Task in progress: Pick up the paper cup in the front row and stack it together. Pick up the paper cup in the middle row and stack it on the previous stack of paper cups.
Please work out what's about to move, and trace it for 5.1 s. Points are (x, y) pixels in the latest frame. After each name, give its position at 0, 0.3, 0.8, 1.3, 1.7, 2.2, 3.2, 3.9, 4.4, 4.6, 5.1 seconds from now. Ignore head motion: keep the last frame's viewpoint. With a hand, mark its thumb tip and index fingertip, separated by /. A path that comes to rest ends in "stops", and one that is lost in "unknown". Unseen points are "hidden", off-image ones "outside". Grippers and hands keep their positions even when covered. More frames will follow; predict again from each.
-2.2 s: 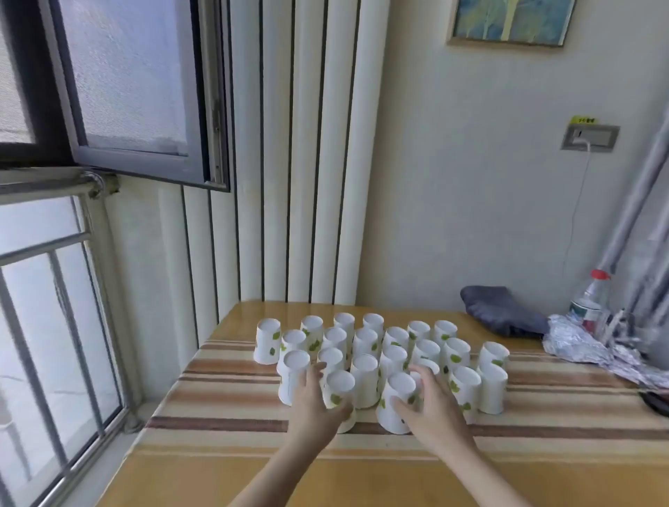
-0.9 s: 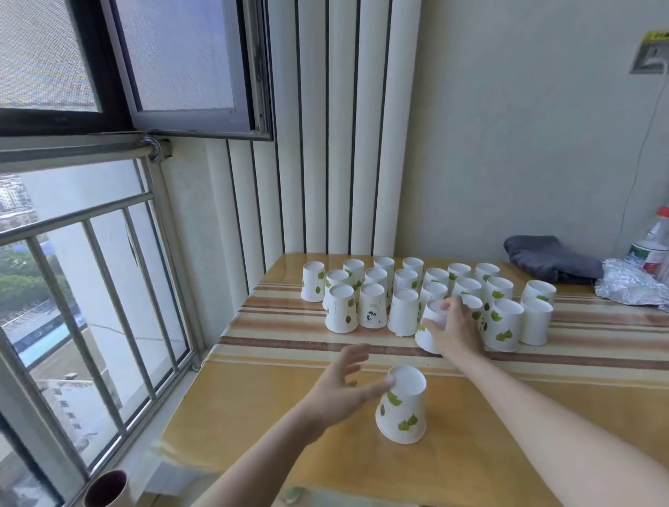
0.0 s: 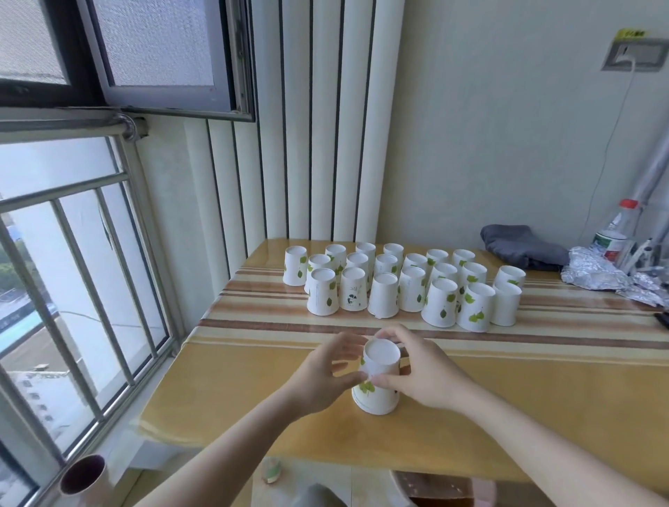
white paper cup with green leaves: (323, 292) (323, 292) (324, 285) (378, 319) (379, 373) hidden hidden hidden hidden hidden hidden
white paper cup with green leaves: (441, 302) (441, 302) (439, 303) (434, 291) (412, 309) (378, 370) (377, 371) hidden hidden hidden hidden
white paper cup with panda print: (353, 289) (353, 289) (353, 289) (353, 289) (353, 289) (353, 289) (351, 266) (385, 368) (379, 378) hidden hidden
white paper cup with green leaves: (477, 307) (477, 307) (477, 307) (477, 307) (477, 307) (477, 307) (474, 305) (469, 313) (383, 320) (377, 356) (382, 368)
left hand: (368, 373)/(368, 343) (328, 301)/(323, 278) (337, 284)/(318, 274) (392, 328)/(386, 293) (396, 388)/(390, 343) (306, 332)/(312, 313) (367, 266)/(347, 248) (406, 366)/(397, 327) (297, 329)/(305, 308) (299, 313)/(301, 296) (333, 270)/(324, 243)
right hand: (368, 377)/(374, 337) (438, 286)/(443, 273) (423, 288)/(436, 283) (425, 289)/(443, 261) (418, 305)/(418, 269) (372, 367)/(369, 331) (459, 296)/(488, 287) (460, 303)/(482, 278) (374, 318)/(385, 278) (364, 351)/(373, 311) (418, 290)/(413, 257)

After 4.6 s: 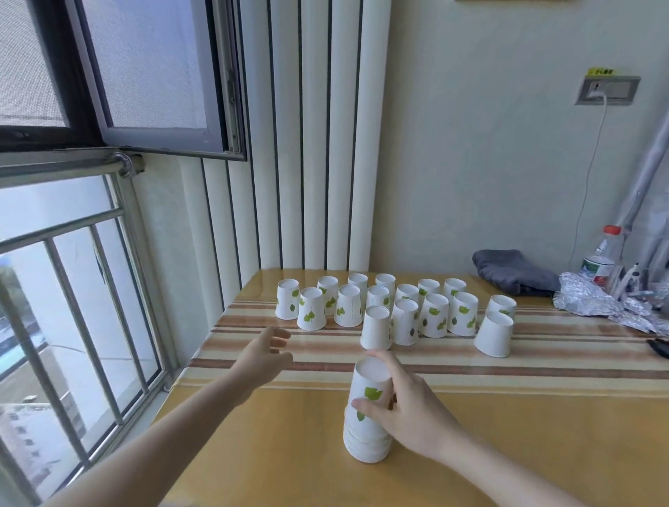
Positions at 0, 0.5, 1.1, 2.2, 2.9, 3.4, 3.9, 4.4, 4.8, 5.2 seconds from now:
white paper cup with green leaves: (310, 308) (315, 308) (317, 293) (372, 412) hidden hidden hidden hidden hidden hidden
white paper cup with green leaves: (406, 321) (406, 321) (404, 326) (416, 338) (372, 410) (372, 410) (372, 410) (372, 410) (372, 410) hidden
white paper cup with green leaves: (287, 299) (287, 299) (287, 299) (287, 299) (287, 299) (291, 300) (299, 304) (370, 297) (379, 362) (371, 401)
white paper cup with panda print: (376, 327) (376, 327) (376, 327) (376, 327) (376, 327) (376, 331) (403, 324) (438, 312) (447, 310) (418, 335)
left hand: (289, 354)/(292, 335) (325, 304)/(316, 277) (321, 285)/(320, 263) (352, 409)/(351, 349) (291, 324)/(283, 298) (304, 293)/(282, 269) (306, 290)/(291, 281) (381, 288)/(375, 258) (396, 356)/(388, 323) (383, 412)/(380, 360)
right hand: (352, 398)/(361, 354) (409, 324)/(404, 290) (401, 322)/(392, 299) (420, 332)/(416, 299) (373, 312)/(371, 301) (361, 319)/(367, 307) (392, 318)/(393, 297) (428, 309)/(438, 283) (438, 302)/(446, 272) (416, 335)/(407, 292)

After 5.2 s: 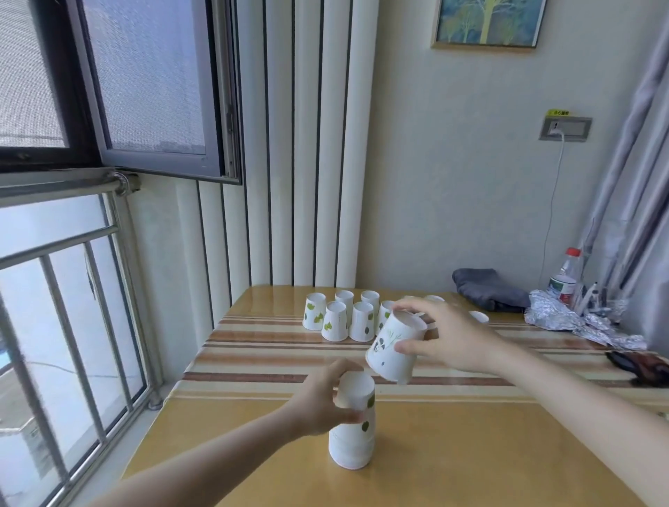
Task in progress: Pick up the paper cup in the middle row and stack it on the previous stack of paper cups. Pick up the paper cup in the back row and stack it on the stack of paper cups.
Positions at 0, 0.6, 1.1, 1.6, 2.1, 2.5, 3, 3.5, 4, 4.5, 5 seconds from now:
white paper cup with panda print: (395, 346) (353, 402) (359, 375) (360, 390) (360, 390) (360, 390) hidden hidden hidden hidden hidden
white paper cup with green leaves: (315, 312) (315, 312) (315, 312) (317, 311) (332, 259) (359, 329) (358, 366) hidden hidden hidden hidden
white paper cup with green leaves: (413, 324) (413, 324) (413, 324) (411, 328) (415, 327) (429, 327) (398, 321) (360, 369) (356, 374) stops
white paper cup with green leaves: (334, 321) (334, 321) (334, 321) (334, 321) (334, 321) (334, 321) (334, 321) (334, 321) (334, 321) (336, 312) (362, 277)
plain white paper cup: (470, 350) (470, 350) (470, 350) (470, 350) (470, 350) (470, 350) (470, 350) (470, 350) (470, 350) (468, 351) (455, 334)
left hand: (365, 417)/(362, 369) (291, 389)/(305, 348) (304, 337)/(310, 311) (321, 312)/(319, 288) (339, 258)/(335, 231) (374, 326)/(374, 295) (370, 378)/(362, 319) (300, 385)/(301, 334) (342, 313)/(329, 289) (347, 306)/(335, 293) (377, 277)/(374, 243)
right hand: (392, 345)/(386, 308) (351, 408)/(340, 368) (348, 377)/(341, 335) (401, 319)/(405, 304) (408, 317)/(408, 303) (426, 313)/(426, 295) (396, 305)/(390, 282) (349, 358)/(342, 331) (443, 322)/(445, 303) (457, 338)/(463, 325) (449, 322)/(455, 309)

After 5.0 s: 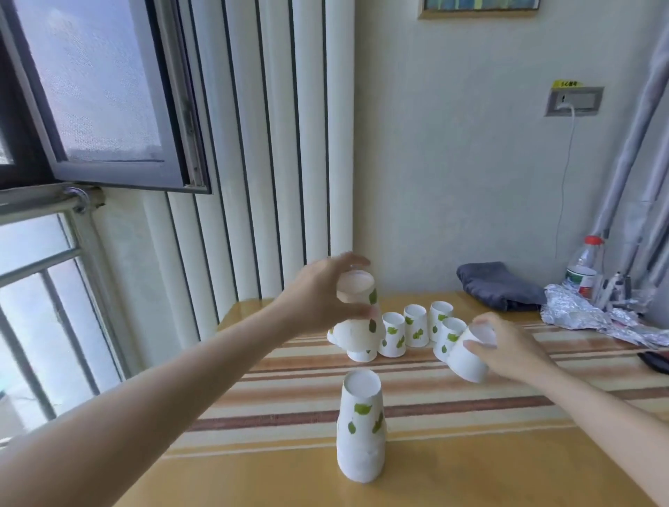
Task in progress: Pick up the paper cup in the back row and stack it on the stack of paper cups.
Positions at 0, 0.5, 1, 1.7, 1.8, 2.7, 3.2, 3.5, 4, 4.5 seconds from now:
white paper cup with green leaves: (356, 310) (362, 411) hidden hidden hidden hidden hidden hidden hidden hidden
plain white paper cup: (471, 352) (425, 343) (362, 399) (359, 407) (359, 407) (359, 407) hidden hidden hidden hidden
white paper cup with green leaves: (340, 317) (340, 317) (340, 317) (340, 317) (340, 317) (330, 279) (359, 393) (360, 399) hidden hidden
white paper cup with green leaves: (448, 339) (448, 339) (448, 339) (448, 339) (445, 336) (458, 337) (449, 343) (396, 333) (361, 395) (359, 394)
left hand: (376, 307)/(370, 261) (376, 418)/(374, 362) (287, 437)/(286, 386) (334, 332)/(331, 302) (341, 325)/(336, 295) (334, 268)/(332, 241) (372, 385)/(377, 344) (339, 428)/(334, 360) (269, 450)/(273, 407) (364, 327)/(360, 304)
right hand: (465, 342)/(471, 325) (422, 333)/(422, 311) (352, 395)/(344, 365) (443, 336)/(441, 315) (443, 338)/(439, 317) (453, 324)/(460, 309) (445, 332)/(450, 311) (393, 317)/(395, 296) (340, 384)/(345, 361) (451, 330)/(449, 307)

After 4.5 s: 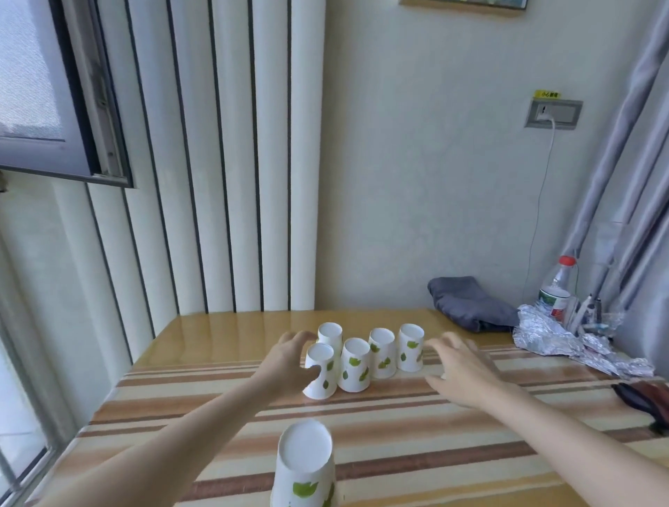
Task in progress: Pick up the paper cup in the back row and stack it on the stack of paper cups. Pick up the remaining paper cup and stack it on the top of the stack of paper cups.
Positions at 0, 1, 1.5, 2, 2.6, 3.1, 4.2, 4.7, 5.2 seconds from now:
white paper cup with green leaves: (320, 370) (296, 315) (304, 470) (302, 502) hidden hidden hidden hidden hidden
white paper cup with green leaves: (465, 365) (455, 375) (441, 381) (317, 401) (309, 462) hidden hidden hidden hidden
white paper cup with green leaves: (330, 336) (330, 336) (330, 336) (330, 336) (330, 336) (331, 350) (303, 465) (302, 499) hidden
white paper cup with green leaves: (410, 347) (410, 347) (410, 347) (410, 347) (410, 347) (408, 348) (434, 371) (311, 413) (316, 432)
left hand: (320, 364)/(317, 332) (317, 297)/(304, 257) (335, 468)/(339, 393) outside/(202, 432) (268, 369)/(298, 326) (328, 350)/(347, 325) (318, 460)/(331, 389) outside/(227, 427) (257, 417)/(267, 374)
right hand: (424, 369)/(421, 338) (448, 363)/(449, 342) (446, 376)/(440, 349) (291, 409)/(290, 361) (372, 365)/(372, 341) (403, 356)/(397, 320) (431, 357)/(431, 324) (288, 419)/(290, 369) (372, 372)/(363, 342)

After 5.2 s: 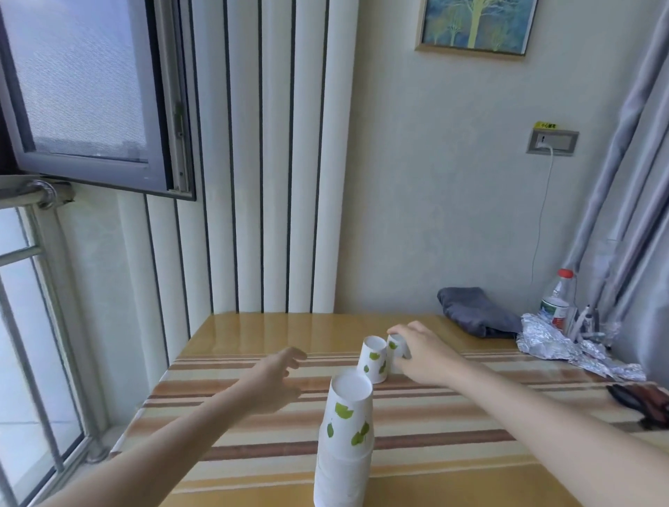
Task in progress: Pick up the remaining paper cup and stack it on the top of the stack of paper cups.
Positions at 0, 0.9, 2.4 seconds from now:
white paper cup with green leaves: (372, 359) (360, 341) (348, 425)
white paper cup with green leaves: (397, 352) (402, 352) (355, 387)
left hand: (302, 387)/(307, 355) (363, 334)/(366, 311) (367, 419)/(355, 379)
right hand: (395, 355)/(386, 332) (407, 346)/(400, 331) (340, 386)/(345, 350)

